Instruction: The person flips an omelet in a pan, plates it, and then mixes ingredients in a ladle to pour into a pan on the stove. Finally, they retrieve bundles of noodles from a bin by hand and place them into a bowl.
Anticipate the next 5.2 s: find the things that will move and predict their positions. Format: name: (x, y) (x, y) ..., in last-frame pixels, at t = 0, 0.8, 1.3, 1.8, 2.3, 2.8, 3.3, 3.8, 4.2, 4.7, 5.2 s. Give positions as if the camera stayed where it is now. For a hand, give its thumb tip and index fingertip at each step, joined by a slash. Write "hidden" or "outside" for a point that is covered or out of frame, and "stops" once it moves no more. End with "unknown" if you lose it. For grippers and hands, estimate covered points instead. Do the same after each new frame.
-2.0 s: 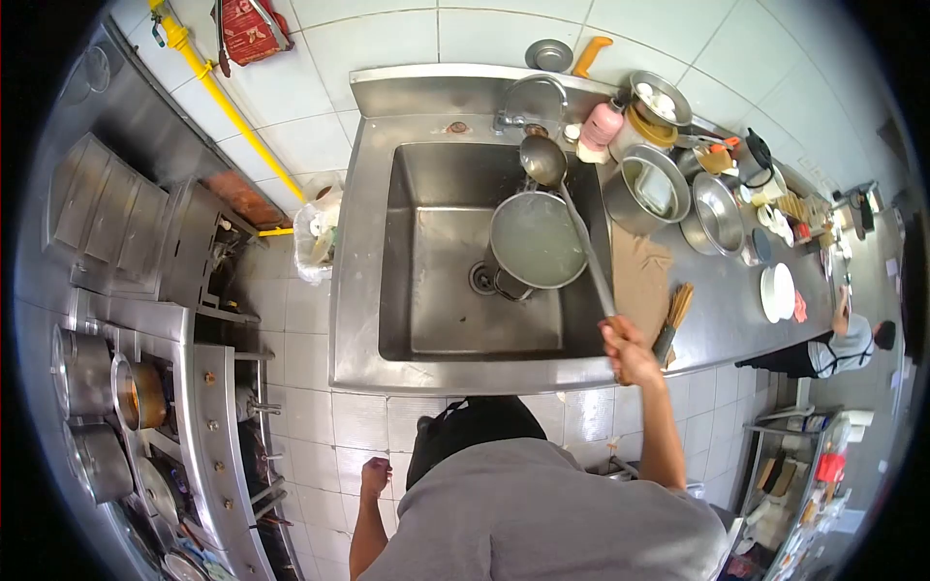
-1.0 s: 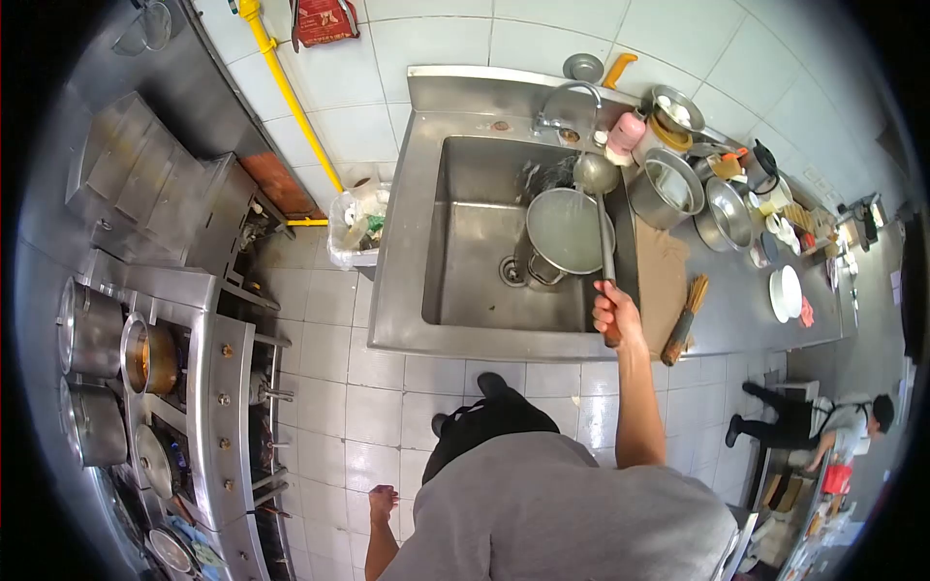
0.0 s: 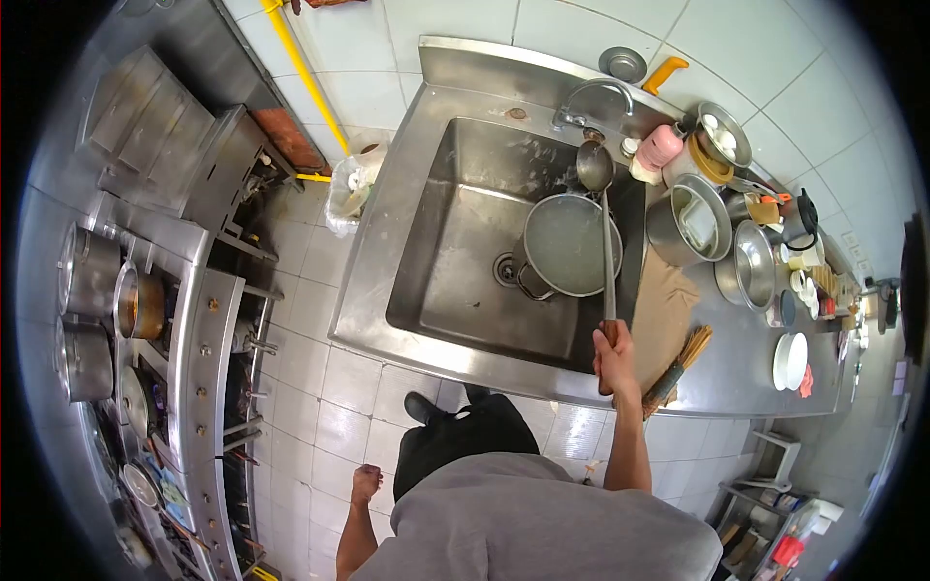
long steel ladle with wooden handle: (607, 254) (495, 369) (301, 330) (287, 346) (287, 365) (346, 374) (314, 313) (325, 318) (343, 333) (310, 317) (297, 286)
glass pan lid with knob: (135, 402) (135, 402) (135, 402) (135, 402) (134, 402) (105, 402) (96, 404) (110, 266) (147, 197) (138, 212) (135, 207)
left hand: (378, 468)/(380, 470) (348, 487)/(354, 489) (231, 486)/(235, 485) (129, 428)/(127, 426) (121, 402)/(119, 404) (92, 410)/(96, 412) (89, 414)/(93, 415) (91, 282)/(97, 280) (128, 208)/(132, 209) (126, 216)/(129, 221) (122, 221)/(121, 221)
right hand: (598, 330)/(601, 328) (482, 429)/(492, 434) (326, 389)/(337, 390) (292, 354)/(292, 353) (297, 382)/(297, 386) (352, 393)/(355, 395) (325, 334)/(326, 338) (331, 339)/(335, 343) (342, 361)/(345, 366) (306, 331)/(310, 338) (301, 304)/(305, 309)

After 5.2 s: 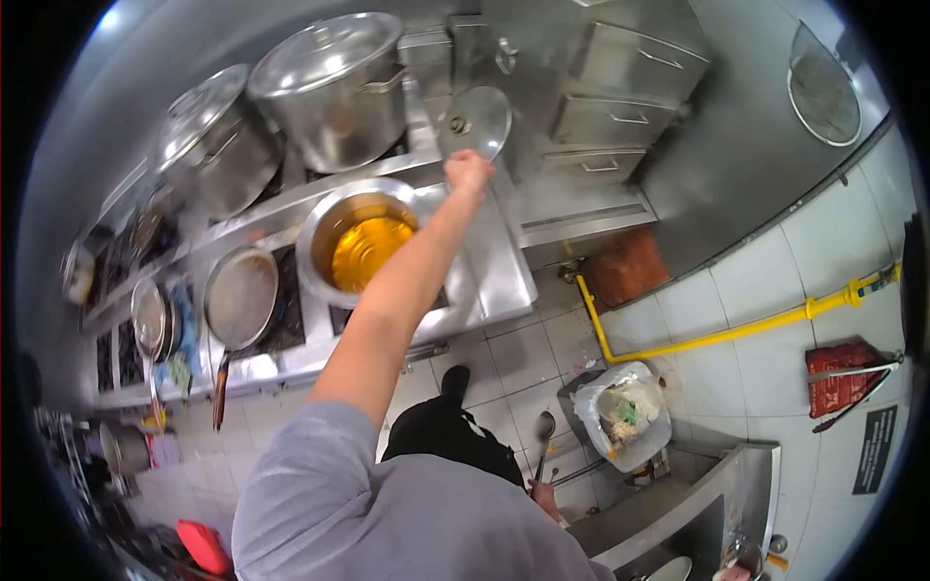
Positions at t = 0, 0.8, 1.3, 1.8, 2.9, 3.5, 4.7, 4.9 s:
long steel ladle with wooden handle: (541, 459) (451, 462) (269, 516) (215, 545) outside outside outside outside
left hand: (476, 156)/(473, 151) (375, 580)/outside outside outside outside unknown
right hand: (531, 480)/(527, 483) (473, 477)/(482, 480) (306, 525)/(310, 521) (237, 544)/(237, 539) outside/(196, 580) outside stops

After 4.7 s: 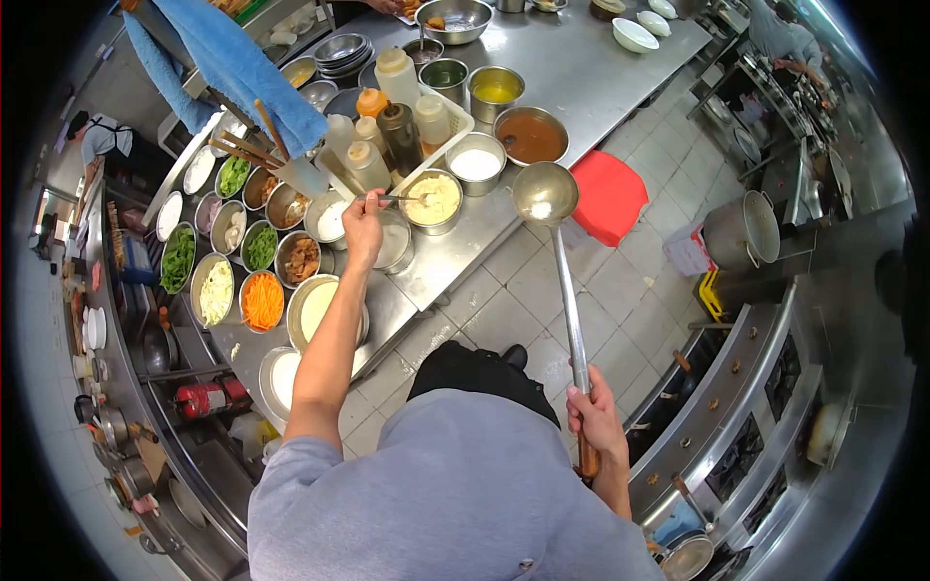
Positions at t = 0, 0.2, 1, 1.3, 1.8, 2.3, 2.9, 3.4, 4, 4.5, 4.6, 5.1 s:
long steel ladle with wooden handle: (570, 305) (566, 303) (556, 310) (563, 310) (568, 313) (535, 310) (571, 311) (563, 300) (548, 298) (533, 286) (529, 286) (547, 289)
small metal seasoning spoon: (404, 199) (404, 200) (402, 192) (408, 205) (408, 209) (432, 184) (424, 210) stops
squeeze bottle of brown sauce: (368, 166) (368, 166) (368, 166) (368, 166) (368, 166) (368, 166) (368, 166) (410, 142) (384, 150) (395, 157) (393, 154) (364, 163)
left hand: (375, 193)/(384, 196) (376, 195)/(386, 197) (360, 187)/(374, 189) (377, 199)/(387, 202) (373, 202)/(384, 204) (391, 182)/(404, 181) (382, 193)/(355, 181) (431, 159)/(441, 124) (428, 168)/(453, 145) (409, 175)/(412, 131) (403, 169)/(393, 128) (405, 135)/(372, 106)
right hand: (570, 389)/(570, 368) (568, 388)/(568, 364) (567, 397)/(564, 379) (575, 398)/(572, 372) (575, 398)/(574, 373) (555, 395)/(550, 374) (578, 391)/(573, 373) (575, 386)/(566, 361) (560, 378)/(550, 353) (558, 372)/(542, 347) (558, 372)/(541, 346) (567, 383)/(554, 357)

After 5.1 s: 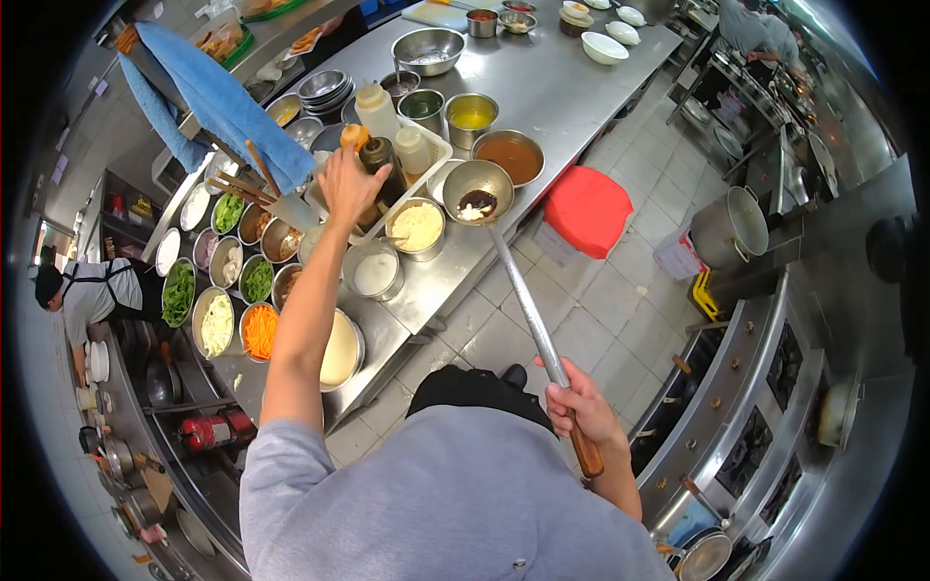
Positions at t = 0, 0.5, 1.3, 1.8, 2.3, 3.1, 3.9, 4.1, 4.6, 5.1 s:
long steel ladle with wooden handle: (525, 301) (572, 311) (603, 329) (583, 338) (510, 363) (589, 501) outside outside outside outside
tall dark sauce bottle: (382, 167) (421, 126) (512, 297) (477, 299) (424, 294) (375, 204) hidden hidden hidden hidden
left hand: (386, 167)/(354, 142) (392, 109)/(370, 97) (537, 259)/(506, 262) (512, 262)/(493, 252) (486, 265)/(480, 236) (397, 153)/(377, 129) (495, 384)/(515, 368) (460, 459)/(463, 454) (501, 497)/(503, 491) (530, 469)/(527, 463)
right hand: (551, 388)/(538, 365) (587, 400)/(578, 375) (620, 405)/(607, 384) (596, 416)/(586, 395) (503, 454)/(501, 424) (533, 563)/(542, 535) outside outside outside outside

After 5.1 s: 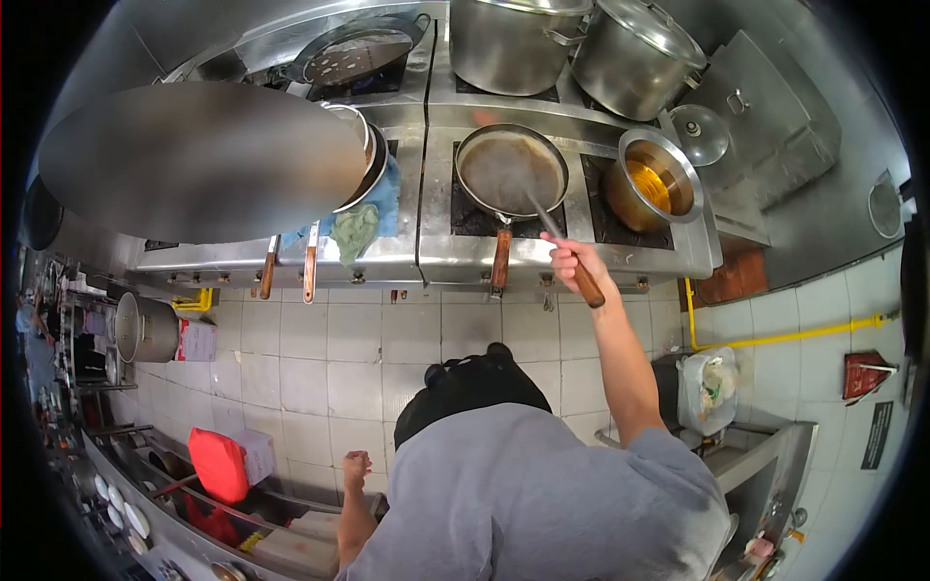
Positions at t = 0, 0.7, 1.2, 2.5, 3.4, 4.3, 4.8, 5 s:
long steel ladle with wooden handle: (549, 224) (569, 213) (538, 217) (551, 224) (541, 210) (591, 233) stops
left hand: (364, 451)/(365, 452) (389, 420)/(389, 421) (393, 431)/(395, 430) (392, 433)/(394, 433) (394, 419)/(397, 419) (463, 303)/(463, 303) (481, 282)/(485, 279) (482, 282)/(486, 279)
right hand: (557, 240)/(547, 237) (581, 263)/(585, 244) (553, 264)/(545, 253) (561, 276)/(558, 263) (555, 242)/(544, 236) (603, 303)/(609, 276) stops

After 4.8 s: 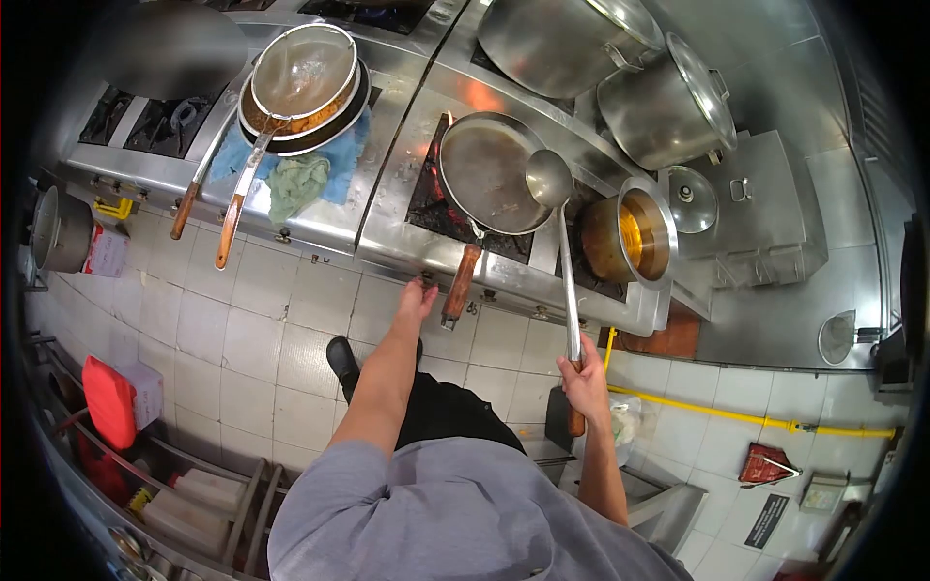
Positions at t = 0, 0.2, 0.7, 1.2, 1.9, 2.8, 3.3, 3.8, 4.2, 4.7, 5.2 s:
long steel ladle with wooden handle: (568, 279) (568, 278) (568, 283) (556, 254) (556, 256) (573, 259) (553, 268) (573, 292) (656, 350) (663, 288) (660, 276)
left hand: (417, 277)/(423, 274) (419, 277)/(424, 275) (422, 279)/(419, 274) (442, 269)/(466, 287) (471, 272)/(480, 286) (296, 401)/(290, 408) (275, 400)/(275, 403) (293, 379)/(296, 382) (375, 409)/(374, 411) (393, 439)/(388, 438) (399, 482)/(390, 481)
right hand: (561, 362)/(577, 334) (562, 359)/(576, 332) (561, 358)/(573, 331) (548, 318)/(558, 297) (548, 317)/(544, 297) (544, 337)/(554, 327) (521, 345)/(529, 337) (554, 374)/(561, 370) (616, 403)/(619, 404) (647, 326)/(656, 315) (645, 314)/(657, 304)

